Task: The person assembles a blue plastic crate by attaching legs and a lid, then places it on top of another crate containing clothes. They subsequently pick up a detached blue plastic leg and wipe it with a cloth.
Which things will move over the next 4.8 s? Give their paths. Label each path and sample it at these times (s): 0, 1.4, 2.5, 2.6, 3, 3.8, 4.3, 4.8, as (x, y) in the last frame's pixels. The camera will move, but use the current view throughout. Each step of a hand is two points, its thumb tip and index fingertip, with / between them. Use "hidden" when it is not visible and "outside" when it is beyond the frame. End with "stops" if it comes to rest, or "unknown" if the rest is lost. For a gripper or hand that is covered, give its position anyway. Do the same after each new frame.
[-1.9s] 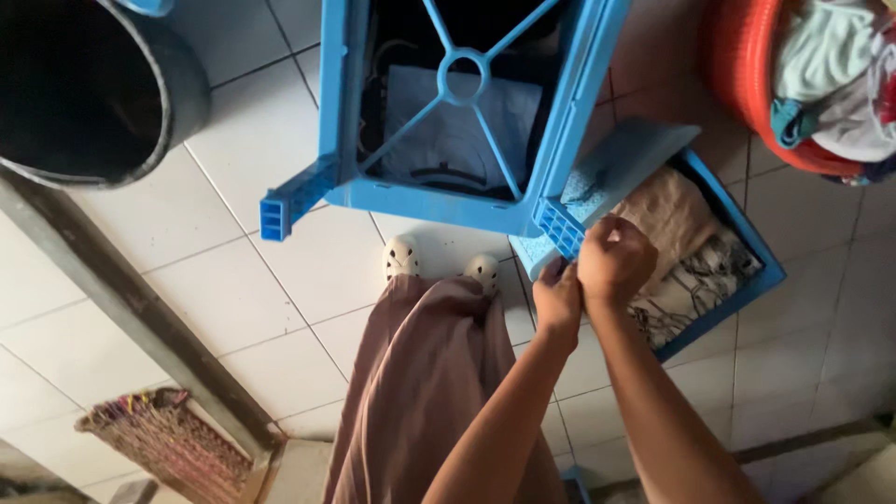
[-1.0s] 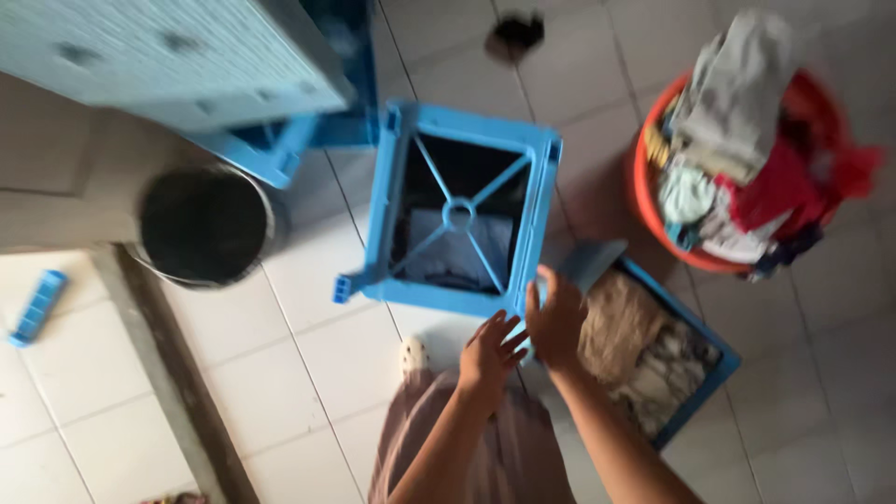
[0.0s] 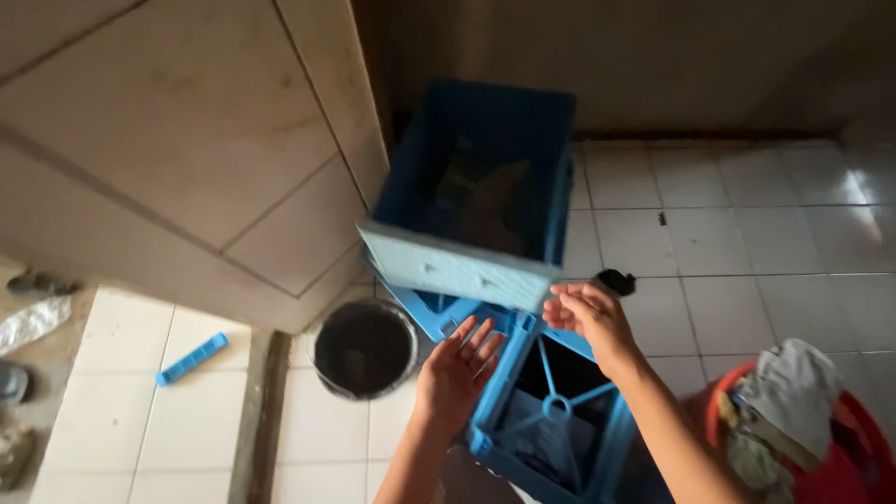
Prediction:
blue plastic leg: hidden (473, 185) (713, 371) (705, 364) (685, 350) (680, 353) (677, 349) (663, 351)
left hand: (453, 335)/(473, 319) (463, 207)/(497, 215) (679, 413)/(679, 411) (671, 404)/(673, 404) (661, 391)/(664, 388) (661, 388)/(666, 383) (664, 387)/(670, 383) (661, 405)/(665, 400)
right hand: (568, 295)/(556, 293) (537, 205)/(511, 193) (734, 375)/(733, 380) (724, 365)/(725, 370) (704, 350)/(706, 351) (694, 359)/(698, 360) (701, 350)/(701, 352) (682, 351)/(684, 355)

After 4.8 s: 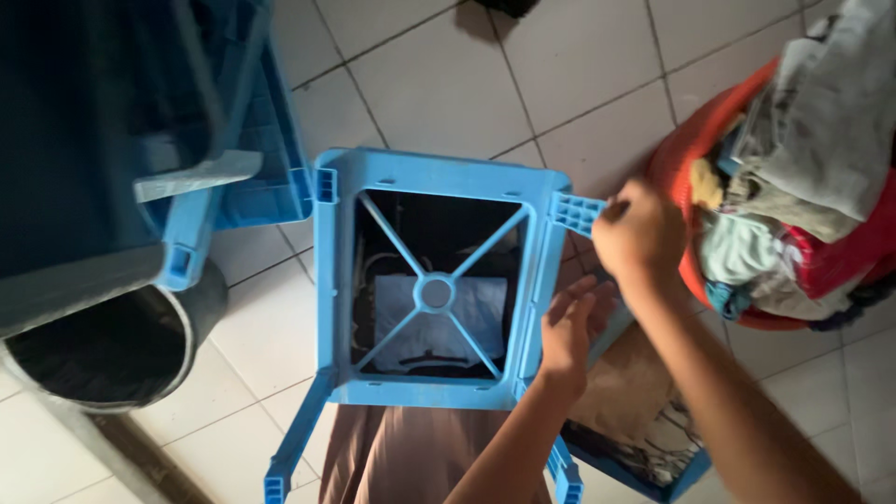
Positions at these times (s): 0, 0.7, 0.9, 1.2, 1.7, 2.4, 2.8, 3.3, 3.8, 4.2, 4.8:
blue plastic leg: (578, 214) (589, 205) (615, 215) (590, 214) (584, 214) (622, 273) stops
left hand: (587, 298)/(593, 281) (564, 298)/(573, 282) (562, 301)/(572, 284) (569, 306)/(578, 289) (569, 303)/(580, 287) outside outside outside outside outside outside
right hand: (612, 200)/(616, 206) (589, 170)/(637, 118) (661, 162)/(725, 100) (610, 174)/(696, 114) (602, 179)/(680, 126) (186, 323)/(163, 224) outside outside outside (237, 397)/(241, 352) outside

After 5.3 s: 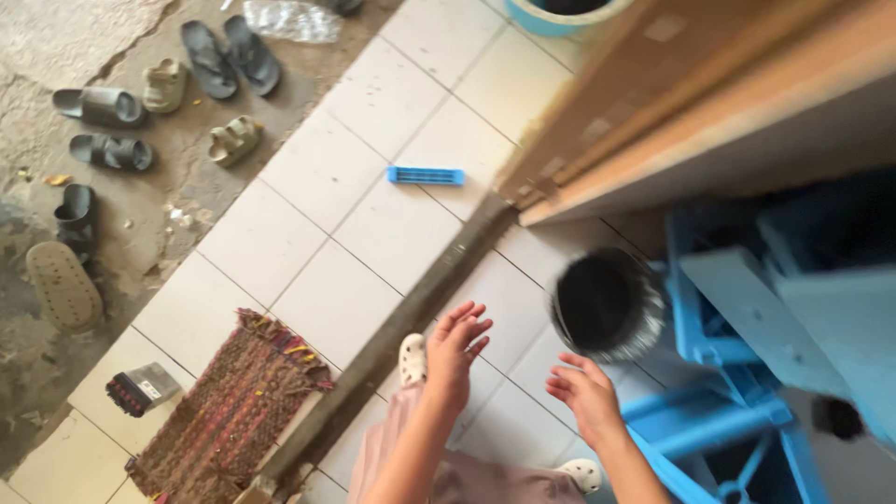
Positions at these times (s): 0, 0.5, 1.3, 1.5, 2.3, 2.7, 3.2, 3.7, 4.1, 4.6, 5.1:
blue plastic leg: (426, 176) (426, 176) (422, 162) (413, 165) (445, 156) (537, 260) (757, 480) outside outside outside outside
left hand: (470, 321)/(472, 304) (396, 218)/(403, 215) (418, 215)/(424, 215) (411, 217)/(417, 216) (460, 195)/(461, 205) (529, 295)/(532, 304) (688, 462)/(689, 479) outside outside outside outside
right hand: (563, 369)/(562, 357) (471, 230)/(472, 225) (453, 197)/(462, 187) (461, 190)/(446, 201) (462, 235)/(468, 234) (591, 322)/(567, 318) outside/(684, 497) outside outside outside (858, 341)/(871, 344)

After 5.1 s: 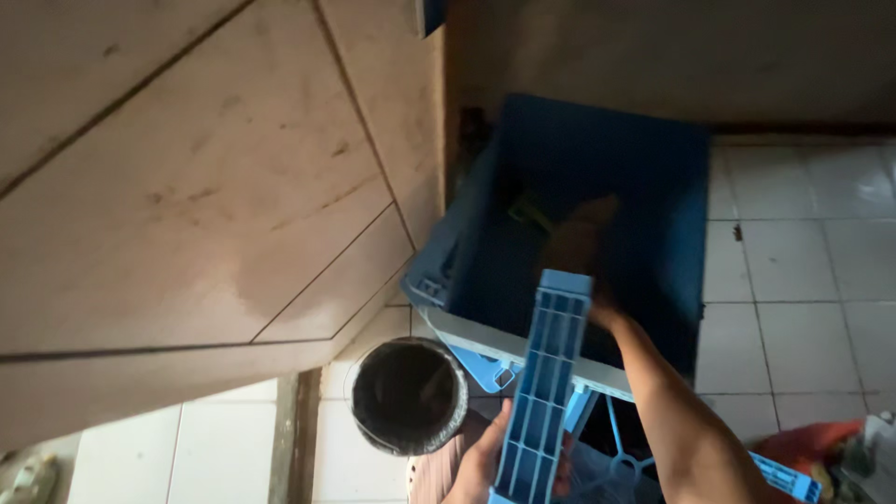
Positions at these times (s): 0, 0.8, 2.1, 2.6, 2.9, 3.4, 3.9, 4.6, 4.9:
blue plastic leg: (543, 388) (565, 401) outside outside outside outside outside outside outside
beige wiping cloth: (578, 245) (797, 335) outside outside outside outside outside outside outside
left hand: (504, 401)/(556, 417) (514, 427)/(549, 432) outside outside outside outside outside outside outside
right hand: (572, 293)/(589, 281) (757, 347)/(776, 337) outside outside outside outside outside outside outside

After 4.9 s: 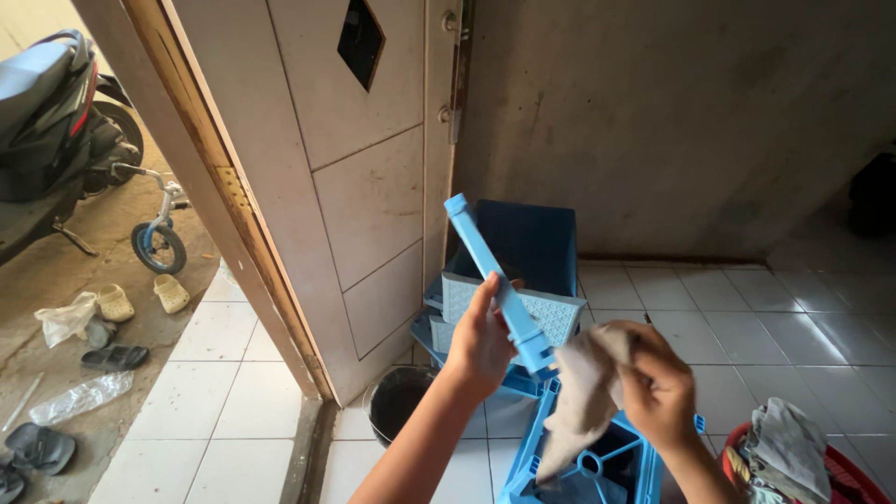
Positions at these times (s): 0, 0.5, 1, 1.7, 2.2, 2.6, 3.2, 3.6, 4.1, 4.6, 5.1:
blue plastic leg: (498, 286) (525, 304) (549, 346) (538, 335) (535, 308) (544, 312) (533, 280) (503, 284) (470, 288) (484, 288) (535, 318)
beige wiping cloth: (581, 392) (575, 378) (586, 280) (614, 303) (544, 355) (579, 249) (582, 292) (500, 327) (549, 347) (511, 382) (534, 314)
left hand: (489, 280)/(521, 288) (497, 292)/(546, 310) (535, 327)/(568, 351) (522, 315)/(541, 324) (478, 300)/(528, 272) (505, 294)/(558, 321) (469, 289)/(531, 264) (435, 268)/(517, 282) (429, 256)/(491, 252) (447, 269)/(509, 269) (502, 300)/(547, 317)
right hand: (616, 359)/(605, 355) (589, 400)/(575, 379) (586, 267)/(590, 268) (607, 282)/(626, 265) (541, 371)/(545, 364) (579, 248)/(591, 238) (584, 246)/(592, 241) (499, 341)/(508, 334) (543, 355)/(544, 341) (511, 399)/(526, 387) (509, 326)/(533, 305)

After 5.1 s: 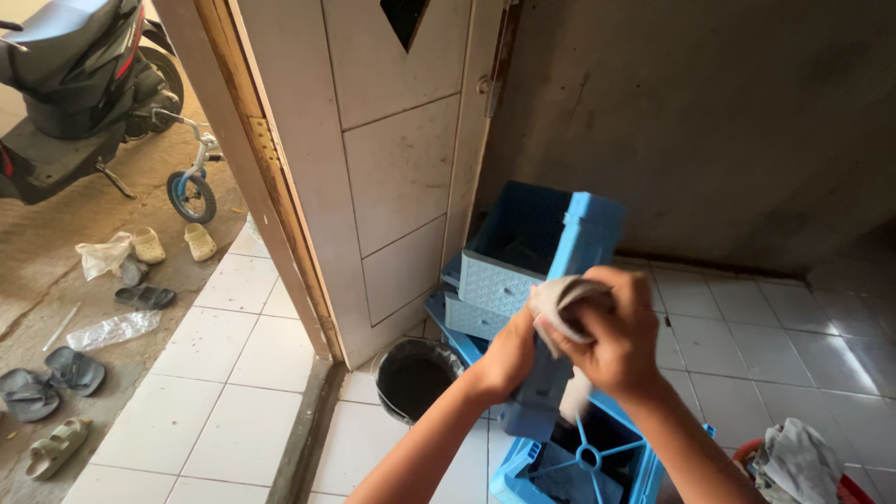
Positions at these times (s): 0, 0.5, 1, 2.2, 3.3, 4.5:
blue plastic leg: (563, 315) (565, 320) (559, 318) (545, 346) (503, 299) (537, 338)
beige wiping cloth: (564, 311) (640, 227) (623, 243) (614, 293) (518, 436) (599, 336)
left hand: (531, 294)/(575, 316) (546, 302)/(571, 330) (546, 308)/(550, 332) (534, 314)/(564, 334) (504, 283)/(520, 288) (518, 282)/(550, 326)
right hand: (537, 320)/(565, 301) (627, 216)/(627, 208) (616, 184)/(599, 198) (642, 207)/(629, 224) (546, 427)/(523, 421) (614, 322)/(602, 316)

